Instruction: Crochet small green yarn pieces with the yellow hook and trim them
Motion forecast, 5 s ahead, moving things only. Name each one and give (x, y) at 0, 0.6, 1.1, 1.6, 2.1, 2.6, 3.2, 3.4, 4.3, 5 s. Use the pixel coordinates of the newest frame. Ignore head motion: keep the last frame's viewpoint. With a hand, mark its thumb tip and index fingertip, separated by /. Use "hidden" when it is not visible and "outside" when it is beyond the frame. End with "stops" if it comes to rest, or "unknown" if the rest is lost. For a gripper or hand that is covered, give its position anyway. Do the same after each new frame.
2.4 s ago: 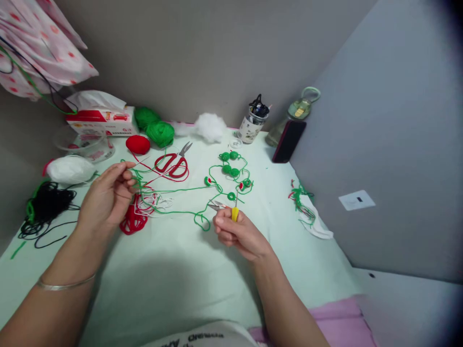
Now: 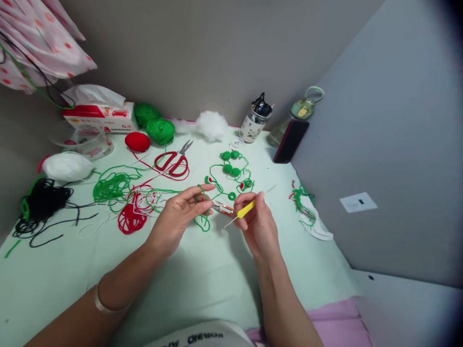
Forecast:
yellow crochet hook: (247, 208) (254, 205) (250, 209) (245, 206) (237, 196) (207, 218) (251, 209) (247, 222) (250, 223) (263, 221)
green working yarn piece: (202, 201) (205, 201) (199, 198) (198, 196) (194, 195) (181, 185) (201, 198) (210, 208) (212, 211) (214, 206)
left hand: (214, 201)/(214, 187) (213, 202)/(215, 187) (211, 202)/(211, 187) (211, 199)/(209, 187) (206, 195)/(203, 184) (195, 187)/(193, 175) (214, 209)/(211, 181) (223, 225)/(222, 194) (218, 211)/(220, 188) (217, 207)/(223, 193)
right hand: (259, 189)/(236, 202) (244, 201)/(239, 205) (230, 209)/(226, 209) (236, 206)/(229, 203) (262, 193)/(258, 193) (211, 225)/(209, 225) (240, 205)/(237, 210) (229, 217)/(216, 219) (232, 221)/(222, 215) (244, 214)/(233, 211)

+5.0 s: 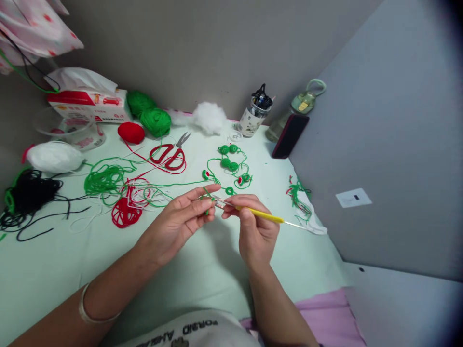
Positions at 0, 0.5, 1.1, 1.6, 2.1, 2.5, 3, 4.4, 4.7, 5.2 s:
yellow crochet hook: (262, 215) (261, 212) (266, 211) (266, 210) (260, 211) (268, 213) (267, 203) (261, 209) (250, 226) (260, 214)
green working yarn piece: (211, 200) (216, 202) (214, 200) (215, 200) (219, 203) (216, 200) (217, 201) (221, 204) stops
left hand: (215, 200)/(221, 187) (223, 205)/(225, 191) (217, 202)/(221, 187) (217, 201)/(221, 186) (224, 205)/(227, 191) (219, 202)/(222, 192) (221, 203)/(223, 188) (227, 207)/(228, 189) (221, 201)/(226, 190) (227, 205)/(223, 184)
right hand: (242, 207)/(232, 204) (241, 206)/(229, 202) (246, 206)/(236, 203) (247, 204)/(238, 202) (238, 207)/(228, 204) (243, 208)/(233, 204) (250, 200)/(240, 201) (238, 204)/(228, 202) (234, 210)/(224, 205) (236, 206)/(227, 204)

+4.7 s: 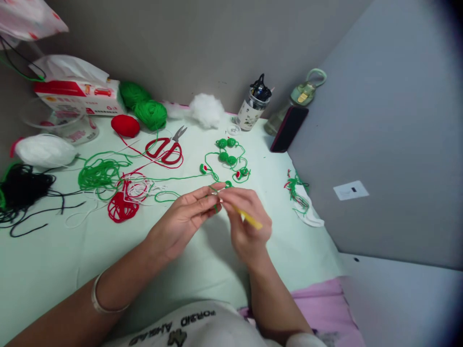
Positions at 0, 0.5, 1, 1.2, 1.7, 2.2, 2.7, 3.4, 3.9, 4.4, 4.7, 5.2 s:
yellow crochet hook: (247, 218) (258, 206) (257, 203) (261, 201) (255, 200) (259, 199) (256, 203) (257, 196) (262, 191) (264, 212) (266, 216) (230, 242)
left hand: (219, 194)/(224, 183) (225, 197)/(221, 177) (225, 198)/(227, 181) (222, 197)/(225, 180) (226, 206)/(228, 182) (220, 194)/(227, 184) (223, 199)/(222, 177) (223, 200)/(224, 178) (219, 198)/(224, 182) stops
right hand: (232, 202)/(221, 197) (234, 198)/(224, 196) (236, 196)/(227, 193) (240, 194)/(232, 192) (236, 195)/(226, 194) (238, 195)/(230, 192) (230, 199)/(228, 190) (241, 193)/(234, 191) (250, 190)/(239, 194) (240, 207)/(230, 200) (241, 209)/(232, 203) (224, 211)/(213, 204)

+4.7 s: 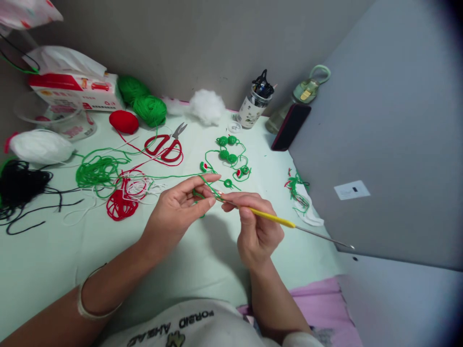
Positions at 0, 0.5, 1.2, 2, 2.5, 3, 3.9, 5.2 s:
yellow crochet hook: (267, 216) (230, 242) (239, 231) (263, 200) (270, 196) (265, 199) (270, 197) (270, 204)
green working yarn piece: (218, 197) (220, 199) (214, 193) (220, 198) (215, 194) (229, 200) (222, 201) (220, 197)
left hand: (217, 196)/(219, 177) (220, 197)/(222, 178) (223, 198)/(224, 179) (222, 198)/(226, 185) (217, 193)/(221, 179) (228, 205)/(227, 180) (221, 200)/(225, 184) (219, 195)/(220, 178)
right hand: (241, 209)/(232, 202) (224, 211)/(214, 204) (225, 207)/(216, 198) (240, 196)/(229, 193) (249, 194)/(238, 193) (246, 195)/(239, 191) (254, 196)/(242, 196) (251, 198)/(241, 197)

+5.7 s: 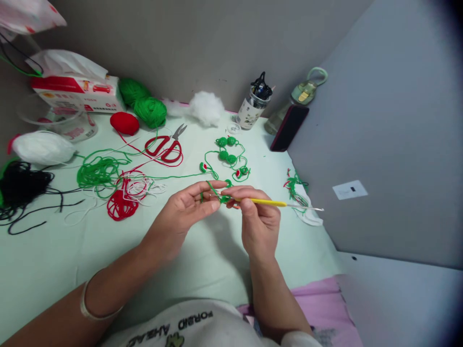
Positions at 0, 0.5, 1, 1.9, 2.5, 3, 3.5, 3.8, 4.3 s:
yellow crochet hook: (263, 201) (272, 204) (241, 227) (258, 196) (253, 208) (262, 195) (260, 198) (259, 205) (261, 206)
green working yarn piece: (224, 199) (219, 195) (216, 194) (220, 197) (222, 202) (226, 199) (225, 203) (223, 201) (221, 201)
left hand: (223, 200)/(227, 185) (219, 194)/(223, 184) (223, 197)/(225, 180) (221, 197)/(217, 177) (225, 201)/(219, 177) (223, 200)/(224, 178) (228, 199)/(228, 180) (225, 200)/(225, 182) (224, 200)/(225, 185)
right hand: (242, 197)/(231, 197) (250, 199)/(240, 195) (226, 206)/(216, 198) (242, 192)/(235, 189) (229, 202)/(224, 196) (243, 192)/(241, 190) (238, 196)/(234, 193) (235, 197)/(230, 195) (237, 200)/(230, 196)

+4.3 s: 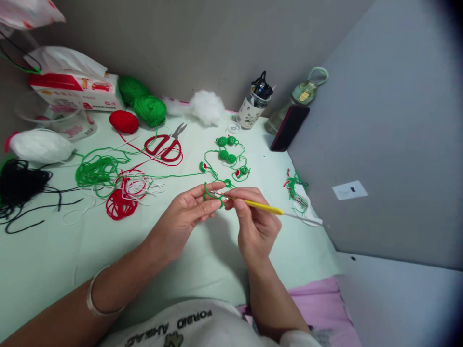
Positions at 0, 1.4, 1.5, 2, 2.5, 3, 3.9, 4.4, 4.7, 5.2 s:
yellow crochet hook: (261, 206) (269, 203) (269, 203) (239, 232) (265, 194) (268, 194) (263, 231) (271, 202) (262, 201) (240, 240)
left hand: (224, 199)/(225, 185) (222, 197)/(217, 197) (222, 197)/(217, 197) (226, 202)/(218, 176) (224, 205)/(226, 181) (221, 201)/(224, 182) (218, 196)/(223, 182) (219, 194)/(220, 179) (224, 201)/(225, 183) (223, 199)/(228, 184)
right hand: (238, 200)/(230, 195) (247, 197)/(240, 197) (246, 198)/(239, 197) (227, 206)/(218, 198) (250, 192)/(242, 192) (253, 194)/(242, 196) (234, 211)/(224, 204) (253, 197)/(242, 198) (246, 197)/(236, 198) (227, 211)/(218, 203)

